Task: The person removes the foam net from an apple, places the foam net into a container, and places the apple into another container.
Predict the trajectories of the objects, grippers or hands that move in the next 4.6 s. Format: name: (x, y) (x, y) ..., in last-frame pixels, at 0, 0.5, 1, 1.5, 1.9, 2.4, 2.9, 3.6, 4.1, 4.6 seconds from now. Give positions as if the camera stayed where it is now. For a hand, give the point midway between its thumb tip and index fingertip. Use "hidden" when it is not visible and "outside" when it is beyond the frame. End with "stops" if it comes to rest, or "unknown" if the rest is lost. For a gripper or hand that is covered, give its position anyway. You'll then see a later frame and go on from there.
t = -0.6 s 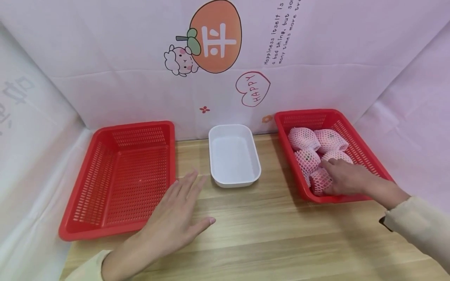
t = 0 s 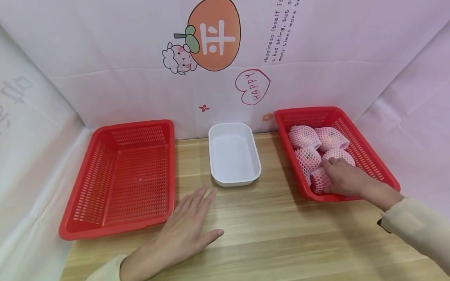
red apple: (323, 180) (325, 177) (327, 168) (324, 162) (296, 171) (269, 190) (246, 207) (237, 210) stops
white foam net: (321, 180) (323, 177) (327, 168) (324, 162) (296, 171) (268, 190) (244, 206) (235, 209) stops
right hand: (323, 179) (324, 178) (327, 168) (322, 161) (296, 170) (270, 191) (249, 209) (239, 211) (237, 210) (241, 206)

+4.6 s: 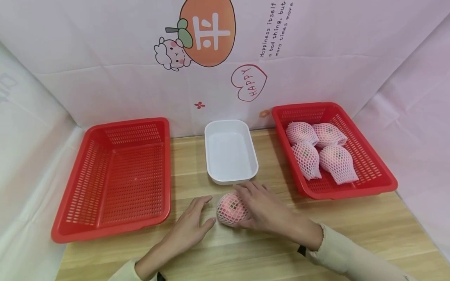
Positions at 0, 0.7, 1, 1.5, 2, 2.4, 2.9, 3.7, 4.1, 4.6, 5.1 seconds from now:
red apple: (231, 209) (233, 209) (233, 208) (233, 208) (233, 207) (231, 208) (227, 208) (223, 208) (221, 208) (217, 209) (210, 211)
left hand: (218, 208) (221, 213) (224, 211) (228, 210) (229, 207) (229, 208) (229, 207) (225, 206) (225, 207) (224, 208) (221, 210)
right hand: (238, 205) (247, 205) (245, 207) (244, 207) (244, 206) (241, 208) (240, 207) (242, 205) (244, 205) (246, 207) (253, 203)

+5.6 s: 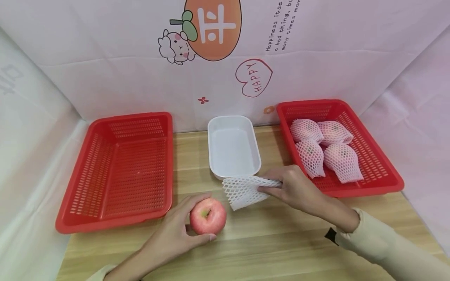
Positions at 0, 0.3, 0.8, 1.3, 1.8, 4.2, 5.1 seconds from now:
red apple: (208, 217) (200, 217) (191, 207) (153, 147) (129, 126) hidden (125, 142)
white foam net: (246, 191) (249, 176) (248, 150) (244, 124) (242, 120) (226, 134) (224, 135)
left hand: (218, 215) (212, 217) (203, 207) (163, 145) (142, 126) unknown
right hand: (263, 189) (263, 173) (260, 147) (256, 121) (251, 116) (235, 128) (232, 134)

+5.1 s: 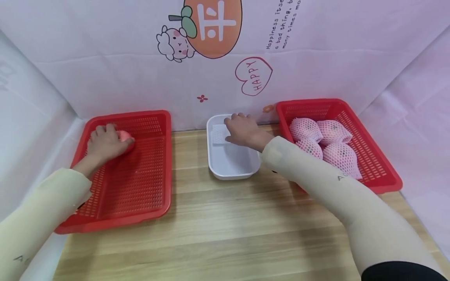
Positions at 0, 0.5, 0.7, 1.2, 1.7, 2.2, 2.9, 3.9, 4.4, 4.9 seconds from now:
white foam net: (310, 149) (310, 149) (310, 149) (310, 149) (310, 149) (310, 149) (310, 149) (314, 160) stops
left hand: (126, 134) (125, 129) (130, 128) (149, 133) (164, 138) (182, 150) (203, 172) (218, 198) (223, 206) (223, 206)
right hand: (231, 133) (241, 133) (246, 132) (267, 128) (292, 128) (311, 134) (312, 155) (309, 160) (311, 157) (308, 154)

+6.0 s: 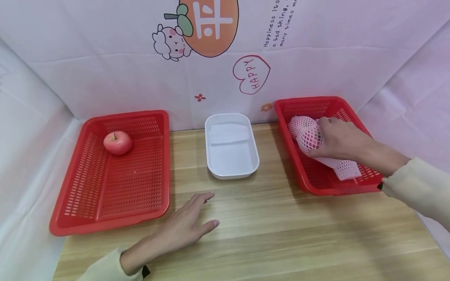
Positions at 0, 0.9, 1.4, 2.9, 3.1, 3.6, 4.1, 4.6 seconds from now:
red apple: (311, 139) (274, 156) (246, 189) (234, 210) stops
white foam net: (313, 141) (275, 158) (246, 190) (233, 212) (234, 211) stops
right hand: (316, 143) (279, 157) (251, 191) (235, 210) (238, 208) (245, 208) stops

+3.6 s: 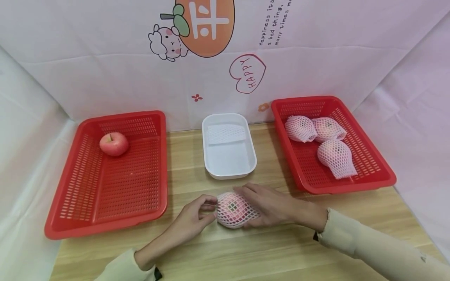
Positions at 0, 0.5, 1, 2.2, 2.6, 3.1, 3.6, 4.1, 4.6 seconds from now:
red apple: (233, 210) (232, 210) (233, 210) (229, 211) (228, 212) (223, 210) (219, 209) (211, 209) (204, 211)
white foam net: (236, 211) (236, 211) (235, 211) (235, 212) (234, 213) (231, 211) (230, 209) (232, 203) (243, 177)
left hand: (223, 207) (224, 206) (227, 209) (230, 209) (230, 211) (226, 210) (225, 208) (221, 208) (212, 210)
right hand: (243, 207) (243, 208) (242, 208) (240, 207) (242, 208) (240, 206) (243, 202) (248, 198) (253, 173)

